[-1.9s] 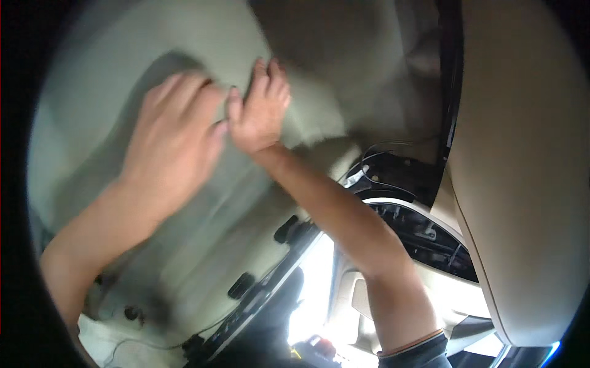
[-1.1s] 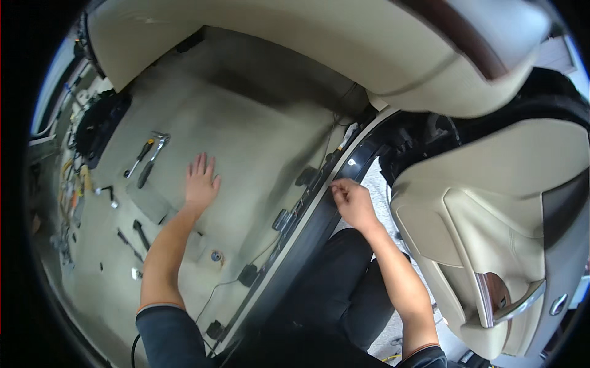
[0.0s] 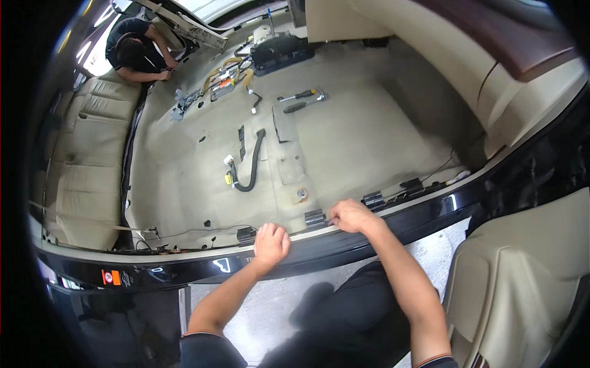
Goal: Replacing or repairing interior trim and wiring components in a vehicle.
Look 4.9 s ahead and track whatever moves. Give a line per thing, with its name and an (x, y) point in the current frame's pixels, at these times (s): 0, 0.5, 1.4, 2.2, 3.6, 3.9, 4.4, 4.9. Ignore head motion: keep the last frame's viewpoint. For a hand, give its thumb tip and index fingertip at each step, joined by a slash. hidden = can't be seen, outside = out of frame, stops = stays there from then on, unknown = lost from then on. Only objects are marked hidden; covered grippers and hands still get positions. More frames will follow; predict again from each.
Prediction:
beige floor carpet: (286, 147) (286, 147) (286, 147) (204, 190) (218, 196) (218, 193) (204, 188) (196, 197)
left hand: (285, 236)/(283, 232) (289, 238)/(285, 234) (305, 252)/(306, 242) (211, 258)/(211, 258) (217, 251)/(210, 246) (215, 249)/(209, 243) (244, 254)/(235, 249) (251, 253)/(240, 244)
right hand: (337, 222)/(333, 221) (342, 225)/(340, 224) (245, 247)/(250, 244) (230, 251)/(226, 243) (232, 249)/(230, 250) (224, 248)/(220, 242) (224, 250)/(226, 243) (211, 257)/(214, 245)

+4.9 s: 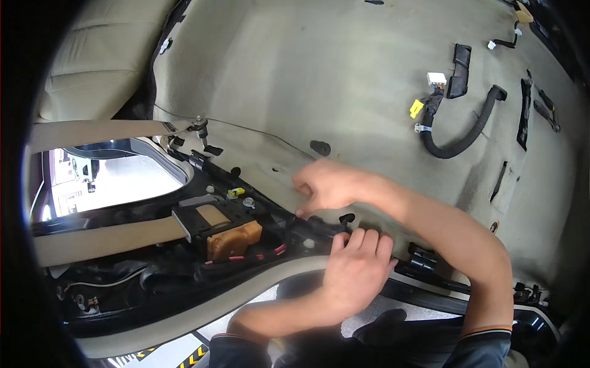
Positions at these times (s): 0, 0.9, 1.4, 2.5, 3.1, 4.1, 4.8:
beige floor carpet: (378, 124) (373, 127) (372, 127) (399, 139) (398, 134) (456, 148) (456, 148)
left hand: (389, 265)/(384, 246) (397, 271)/(391, 244) (396, 277)/(390, 250) (403, 309)/(403, 267) (398, 300)/(398, 257) (378, 265)/(389, 237) (370, 271)/(370, 254)
right hand: (301, 215)/(314, 194) (286, 202)/(299, 192) (263, 194)/(279, 187) (362, 228)/(364, 214) (369, 229)/(372, 217) (418, 283)/(426, 259) (492, 298)/(509, 274)

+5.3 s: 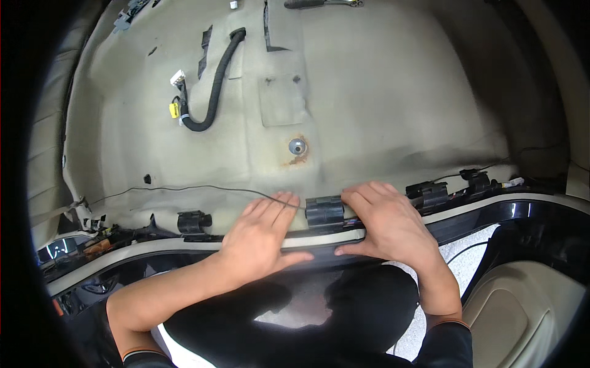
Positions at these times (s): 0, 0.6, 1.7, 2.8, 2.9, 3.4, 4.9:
thin black wire: (254, 192) (254, 192) (357, 173) (505, 168) (503, 171) (516, 166) (515, 142)
left hand: (307, 258)/(292, 198) (294, 250)/(288, 211) (278, 190)/(279, 186) (507, 158)/(497, 150) (505, 162)/(494, 153) (518, 157)/(513, 151) (525, 188)/(527, 188)
right hand: (345, 244)/(347, 198) (430, 196)/(440, 180) (410, 169)/(409, 165) (479, 174)/(474, 181) (479, 175)/(475, 180) (481, 178)/(475, 183) (490, 184)/(478, 190)

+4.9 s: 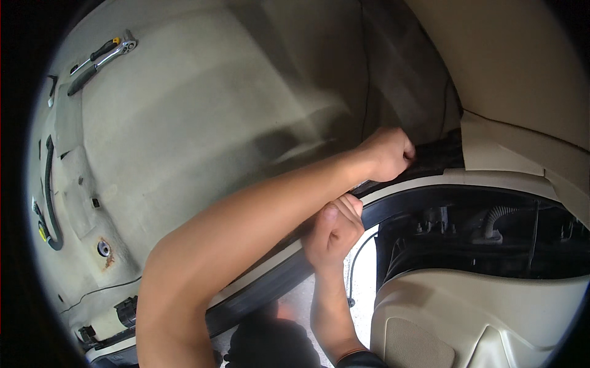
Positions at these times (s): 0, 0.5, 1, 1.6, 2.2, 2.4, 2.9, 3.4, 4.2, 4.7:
thin black wire: (365, 115) (248, 232) (236, 252) (237, 246) stops
beige floor carpet: (194, 124) (194, 124) (194, 124) (194, 124) (194, 124) (194, 124) (194, 124) (194, 124) (194, 124) (178, 179)
left hand: (404, 164)/(408, 160) (368, 152)/(362, 145) (222, 253)/(222, 240) (204, 292)/(190, 267) (201, 283)/(194, 261) (210, 276)/(201, 254) (277, 273)/(259, 230) (272, 286)/(259, 233) (269, 231)/(269, 213) (273, 225)/(276, 209)
right hand: (322, 200)/(313, 208) (342, 215)/(313, 210) (335, 205)/(312, 204) (323, 195)/(315, 188) (283, 205)/(284, 199) (284, 209)/(285, 202) (301, 203)/(298, 204) (311, 178)/(297, 202) (291, 184)/(289, 198) (289, 186)/(287, 200)

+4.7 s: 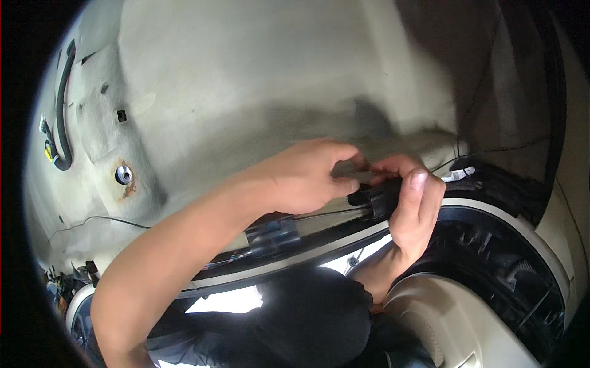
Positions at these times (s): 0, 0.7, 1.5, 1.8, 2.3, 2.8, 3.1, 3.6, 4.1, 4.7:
black plastic harness clip: (383, 199) (387, 233) (386, 233) (387, 232) (386, 234) (379, 234) (386, 230) (389, 231) (388, 233) (404, 182)
beige floor carpet: (254, 101) (285, 58) (309, 57) (314, 54) (331, 43) (321, 57) (279, 79) stops
left hand: (353, 189)/(357, 168) (378, 182)/(366, 152) (383, 179)/(373, 150) (387, 181)/(396, 144) (414, 175)/(435, 173) (415, 169)/(429, 153) (383, 179)/(400, 161) (346, 203)/(367, 176) (346, 211)/(364, 169) (332, 218)/(332, 203)
right hand: (406, 167)/(379, 169) (431, 288)/(396, 222) (419, 290)/(388, 219) (418, 287)/(388, 218) (422, 285)/(392, 223) (419, 295)/(385, 223) (439, 284)/(399, 227) (443, 242)/(396, 216) (440, 251)/(398, 221) (438, 159)/(424, 154)

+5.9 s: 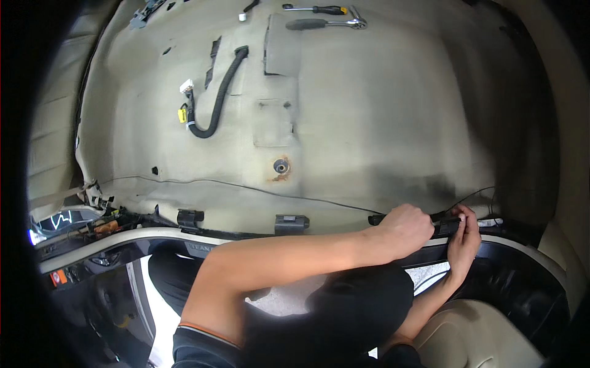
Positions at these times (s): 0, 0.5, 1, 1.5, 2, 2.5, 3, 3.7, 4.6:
black plastic harness clip: (444, 226) (442, 235) (444, 241) (446, 242) (445, 245) (444, 254) (444, 249) (445, 243) (443, 229)
beige floor carpet: (295, 124) (295, 124) (405, 141) (402, 149) (405, 149) (409, 148) (408, 152) (402, 148) (395, 155)
left hand: (414, 238)/(411, 235) (418, 235)/(419, 218) (416, 241)/(439, 219) (419, 243)/(439, 223) (420, 243)/(441, 219) (419, 241)/(443, 223) (419, 244)/(441, 224) (423, 249)/(441, 221) (414, 239)/(428, 222)
right hand: (463, 215)/(459, 209) (455, 230)/(444, 227) (454, 240)/(442, 239) (465, 241)/(446, 233) (464, 249)/(443, 236) (459, 263)/(440, 247) (459, 262)/(440, 250) (460, 264)/(451, 230) (467, 228)/(438, 224)

